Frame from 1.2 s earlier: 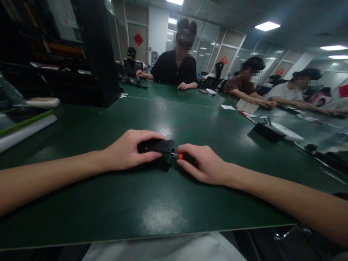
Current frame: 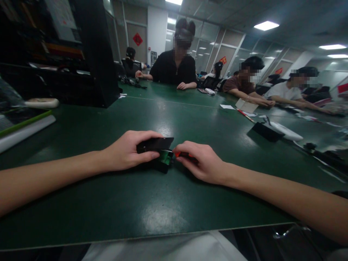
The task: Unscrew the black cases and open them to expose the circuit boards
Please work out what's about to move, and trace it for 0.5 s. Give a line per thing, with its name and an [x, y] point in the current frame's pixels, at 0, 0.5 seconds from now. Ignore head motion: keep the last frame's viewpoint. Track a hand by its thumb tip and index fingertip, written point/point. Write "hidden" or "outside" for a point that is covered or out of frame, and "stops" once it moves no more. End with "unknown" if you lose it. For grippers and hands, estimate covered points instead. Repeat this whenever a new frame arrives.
left hand: [159, 154]/[165, 140] [157, 146]/[161, 140]

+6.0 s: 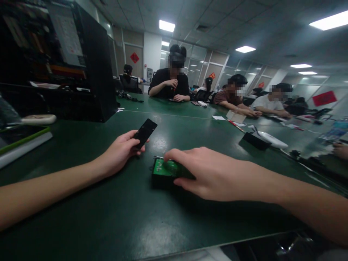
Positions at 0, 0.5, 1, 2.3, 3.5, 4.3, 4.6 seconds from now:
black case with green circuit board: [171, 173] hidden hidden [280, 159] stops
flat black case lid: [144, 134] [156, 136] [165, 156] [283, 150] [282, 150] [280, 151] [280, 151]
left hand: [144, 139]/[148, 136] [150, 144]/[151, 143] [154, 157]/[158, 156] [154, 167]/[164, 169] [153, 172]/[163, 176] stops

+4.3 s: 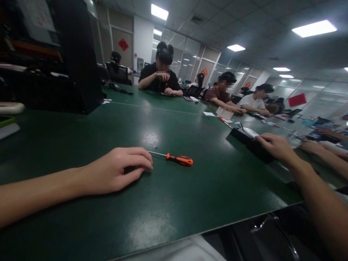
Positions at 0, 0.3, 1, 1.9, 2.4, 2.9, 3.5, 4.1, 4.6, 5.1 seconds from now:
black case: [241, 136] [241, 136] [241, 136] [241, 136] [241, 136] [241, 136] [241, 136] [241, 137] [212, 123] [150, 161]
left hand: [142, 168]/[153, 172] [142, 168]/[152, 172] [142, 169]/[153, 173] [142, 170]/[152, 174] [142, 171]/[151, 174] [142, 170]/[152, 174] [142, 171]/[152, 176] [141, 171]/[152, 176] [143, 167]/[153, 167] [148, 167]/[154, 152]
right hand: [255, 138]/[254, 141] [253, 138]/[254, 142] [255, 138]/[253, 141] [249, 139]/[251, 140] [253, 137]/[252, 140] [253, 137]/[253, 141] [254, 135]/[253, 141] [243, 133]/[247, 136] [214, 124]/[218, 122] [157, 173]/[160, 161]

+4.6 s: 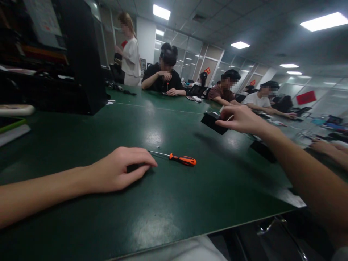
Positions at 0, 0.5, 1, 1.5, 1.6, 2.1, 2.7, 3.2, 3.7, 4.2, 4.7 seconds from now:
orange and black screwdriver: [173, 157] [177, 157] [181, 157] [191, 118] [190, 114] [187, 124] [181, 122] [181, 121] [180, 121] [173, 122] [171, 123]
black case: [215, 123] [153, 161] [158, 159] [165, 151] stops
left hand: [147, 167]/[156, 168] [151, 167]/[157, 153] [156, 161]/[159, 149] [165, 150]/[170, 143] [169, 150]/[173, 144] [171, 152]/[174, 145] [170, 151]/[173, 145] [170, 156]/[171, 145] stops
right hand: [217, 124]/[222, 122] [160, 173]/[163, 161] [187, 167]/[182, 156] [195, 104]/[197, 101] [194, 99]/[198, 96] [191, 109]/[191, 104] [188, 111]/[179, 108] [182, 115]/[174, 110] [183, 114]/[173, 107] [176, 116]/[166, 107] [173, 119]/[164, 109]

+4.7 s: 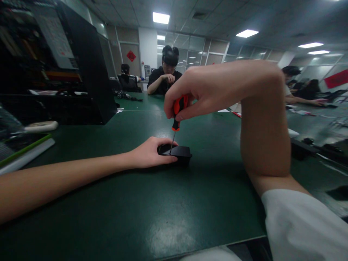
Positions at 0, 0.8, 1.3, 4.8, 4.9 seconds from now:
orange and black screwdriver: [176, 127] [174, 131] [172, 132] [216, 153] [211, 157]
right hand: [177, 123]/[167, 113] [173, 129]/[163, 122] [168, 124]/[161, 127] [215, 160]/[206, 159] [211, 161]/[203, 160]

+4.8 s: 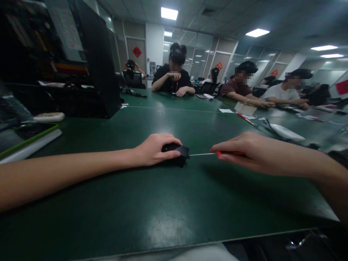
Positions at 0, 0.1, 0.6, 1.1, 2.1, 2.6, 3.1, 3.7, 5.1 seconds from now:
orange and black screwdriver: [220, 153] [214, 156] [209, 156] [207, 157] [203, 157] [201, 156] [194, 149] [192, 145] [187, 145]
black case: [176, 154] [176, 154] [176, 154] [176, 153] [176, 152] [175, 153] [175, 153] [175, 153] [168, 157]
left hand: [180, 154]/[182, 147] [180, 154]/[182, 148] [180, 153]/[182, 148] [180, 153]/[182, 147] [180, 152]/[182, 144] [180, 151]/[182, 144] [180, 152]/[183, 144] [181, 152]/[183, 144] [164, 159]/[165, 146]
right hand: [218, 159]/[209, 158] [214, 160]/[206, 159] [206, 162]/[200, 157] [204, 163]/[197, 158] [200, 165]/[190, 151] [201, 160]/[192, 152] [195, 154]/[188, 146] [191, 150]/[186, 145] [190, 147]/[183, 144]

